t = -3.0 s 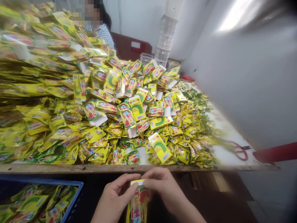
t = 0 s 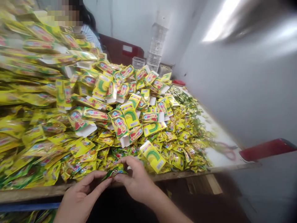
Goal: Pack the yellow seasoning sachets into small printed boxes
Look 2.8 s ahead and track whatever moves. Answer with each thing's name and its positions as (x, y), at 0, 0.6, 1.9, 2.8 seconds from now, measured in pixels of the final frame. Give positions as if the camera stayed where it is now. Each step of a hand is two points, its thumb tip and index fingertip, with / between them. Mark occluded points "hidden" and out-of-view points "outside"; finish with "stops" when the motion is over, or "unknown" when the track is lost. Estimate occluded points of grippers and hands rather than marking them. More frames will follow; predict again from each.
yellow printed box: (152, 156) (151, 154) (129, 162) (127, 166)
yellow-green seasoning sachet: (116, 171) (166, 157) (133, 158) hidden
left hand: (110, 180)/(108, 173) (153, 157)/(148, 153) (134, 164)/(136, 156) (130, 167)/(131, 159)
right hand: (115, 178)/(115, 166) (164, 158)/(163, 158) (136, 161)/(130, 152) (136, 159)/(132, 158)

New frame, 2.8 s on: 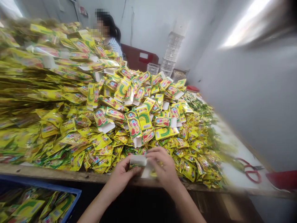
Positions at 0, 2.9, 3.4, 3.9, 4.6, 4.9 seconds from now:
yellow-green seasoning sachet: hidden hidden hidden hidden (165, 149) (151, 161)
left hand: (141, 166)/(142, 159) (132, 173)/(138, 169) unknown
right hand: (148, 160)/(143, 157) (142, 173)/(137, 169) (165, 170)/(159, 168) (143, 153)/(146, 152) (162, 152)/(163, 148) (154, 164)/(155, 155)

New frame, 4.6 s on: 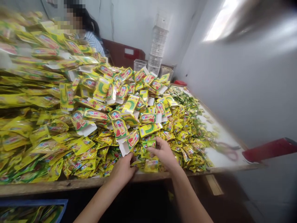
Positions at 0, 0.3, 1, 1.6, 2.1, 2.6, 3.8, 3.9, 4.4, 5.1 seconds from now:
yellow printed box: (131, 141) (131, 141) (131, 141) (131, 141) (131, 141) (132, 154) (132, 160) (134, 159) (128, 162) (123, 167)
yellow-green seasoning sachet: (150, 144) (137, 159) (139, 164) (136, 171) (137, 171) (152, 165) (150, 148) (144, 150) (135, 151) hidden
left hand: (135, 166)/(135, 163) (136, 164)/(136, 159) (137, 167)/(138, 158) (136, 168)/(139, 166) (136, 170)/(135, 169) (132, 159)/(124, 148) (134, 166)/(134, 156) (137, 161)/(133, 156) (136, 161)/(132, 155) (120, 162)/(126, 156)
right hand: (148, 148)/(149, 144) (139, 161)/(141, 152) (138, 166)/(140, 165) (134, 181)/(140, 169) (137, 176)/(138, 168) (152, 161)/(153, 165) (148, 148)/(148, 146) (143, 150)/(143, 148) (138, 154)/(137, 150) (131, 157)/(133, 156)

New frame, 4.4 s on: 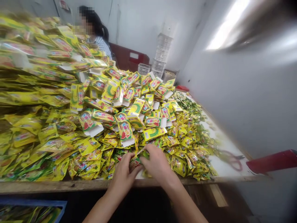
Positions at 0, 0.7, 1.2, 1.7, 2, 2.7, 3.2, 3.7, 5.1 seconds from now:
yellow printed box: (135, 164) (131, 169) (130, 164) (130, 167) (131, 166) (132, 166) (130, 166) (132, 164) (134, 165)
left hand: (141, 164)/(137, 157) (127, 163)/(132, 158) (126, 161)/(126, 153) (126, 164)/(128, 162) (126, 167)/(131, 161) (125, 168)/(131, 161) (127, 171)/(128, 158) (131, 168)/(134, 157) (133, 164)/(135, 157)
right hand: (144, 157)/(143, 153) (138, 159)/(139, 159) (130, 158)/(131, 154) (131, 164)/(131, 161) (132, 165)/(131, 163) (134, 167)/(131, 166) (135, 172)/(134, 167) (139, 160)/(137, 161) (142, 160)/(142, 161)

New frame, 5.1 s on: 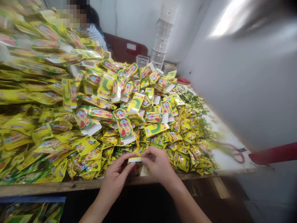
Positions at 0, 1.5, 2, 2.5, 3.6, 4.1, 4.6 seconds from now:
yellow printed box: (124, 125) (124, 125) (124, 125) (124, 125) (126, 125) (140, 155) (136, 161)
yellow-green seasoning sachet: hidden hidden hidden (151, 154) (157, 159) (152, 149) hidden
left hand: (134, 163)/(136, 155) (136, 166)/(141, 163) unknown
right hand: (143, 159)/(143, 159) (144, 165)/(141, 167) (159, 143)/(157, 140) (155, 147)/(154, 151) (158, 157)/(157, 157) (150, 149)/(148, 145) (142, 157)/(143, 161)

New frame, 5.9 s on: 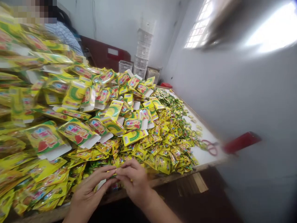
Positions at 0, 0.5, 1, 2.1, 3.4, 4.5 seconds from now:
yellow-green seasoning sachet: hidden hidden hidden (123, 163) (104, 181) (132, 169)
right hand: (119, 177)/(114, 171) (129, 164)/(123, 167) (128, 167)/(124, 161) (126, 166)/(127, 157) (101, 186)/(107, 179) (131, 168)/(137, 174)

